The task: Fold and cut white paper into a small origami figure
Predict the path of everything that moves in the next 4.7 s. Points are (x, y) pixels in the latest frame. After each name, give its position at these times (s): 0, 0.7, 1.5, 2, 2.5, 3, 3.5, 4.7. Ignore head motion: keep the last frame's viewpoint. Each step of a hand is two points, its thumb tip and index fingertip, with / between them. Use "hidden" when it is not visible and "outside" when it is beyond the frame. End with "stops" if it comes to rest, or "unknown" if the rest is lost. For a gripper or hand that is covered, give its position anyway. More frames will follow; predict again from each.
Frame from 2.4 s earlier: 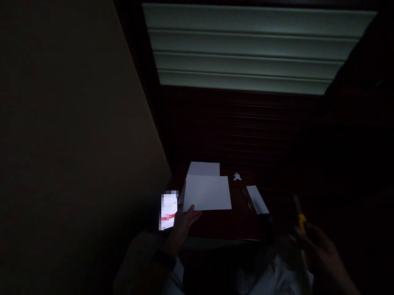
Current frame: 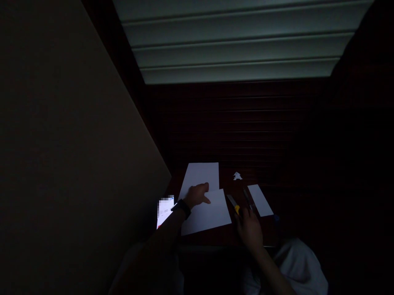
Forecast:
yellow utility knife: (238, 211) (242, 207) (239, 218) (239, 223) (238, 225) (237, 226) (238, 226) (239, 229)
white paper sheet: (208, 212) (211, 203) (213, 206) (212, 208) (207, 213) stops
left hand: (210, 203)/(208, 192) (210, 191)/(220, 187) (218, 196)/(220, 185) (223, 211)/(226, 200) (226, 214)/(227, 202) (227, 217)/(227, 202) (228, 217)/(227, 202) (224, 216)/(224, 201)
right hand: (240, 215)/(240, 212) (244, 212)/(245, 204) (239, 222)/(235, 212) (241, 227)/(234, 217) (240, 229)/(233, 219) (240, 230)/(233, 220) (239, 231)/(234, 224) (243, 233)/(237, 225)

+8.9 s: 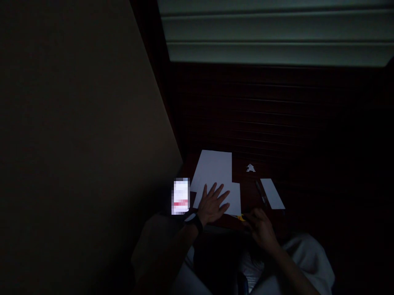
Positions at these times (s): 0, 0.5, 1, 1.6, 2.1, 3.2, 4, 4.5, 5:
left hand: (229, 205)/(230, 191) (233, 205)/(233, 192) (218, 204)/(219, 191) (220, 206)/(221, 192) (224, 206)/(223, 191) unknown

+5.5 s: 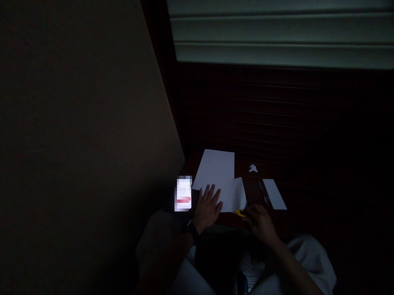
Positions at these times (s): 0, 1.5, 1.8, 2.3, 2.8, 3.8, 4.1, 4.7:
right hand: (246, 217)/(243, 212) (247, 218)/(243, 214) (244, 216)/(241, 214) (238, 216)/(236, 214) (238, 216)/(233, 212) (241, 220)/(234, 214) stops

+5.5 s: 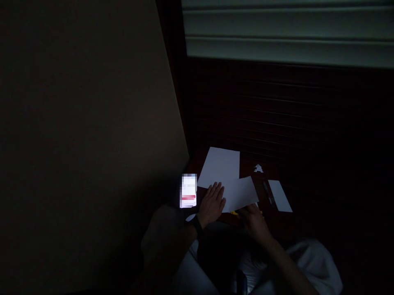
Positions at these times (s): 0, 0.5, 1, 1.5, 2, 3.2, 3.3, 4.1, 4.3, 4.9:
right hand: (242, 216)/(235, 209) (243, 217)/(236, 209) (242, 217)/(235, 210) (246, 220)/(238, 211) (243, 219)/(236, 212) (238, 217)/(229, 208) (238, 217)/(230, 209) (240, 220)/(232, 217) (241, 225)/(231, 218) (243, 224)/(234, 217)

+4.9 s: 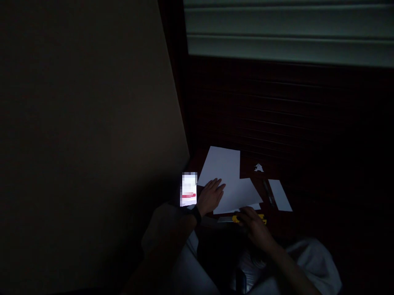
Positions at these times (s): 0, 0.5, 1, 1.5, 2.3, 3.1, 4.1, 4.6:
yellow utility knife: (240, 219) (241, 221) (241, 220) (240, 218) (243, 206) (243, 206) (247, 206) (247, 206)
white paper half sheet: hidden hidden (231, 189) (220, 174) (215, 171) (220, 163) stops
left hand: (223, 193)/(227, 185) (227, 216)/(227, 199) (221, 205)/(224, 203) (205, 192)/(207, 190) (202, 161)/(201, 154) (205, 162)/(207, 159) (228, 215)/(230, 201) (224, 214)/(225, 199)
right hand: (243, 222)/(234, 215) (246, 223)/(241, 220) (246, 224)/(240, 219) (246, 222)/(238, 216) (243, 208)/(238, 200) (243, 209)/(238, 199) (275, 192)/(274, 194) (271, 184)/(273, 187)

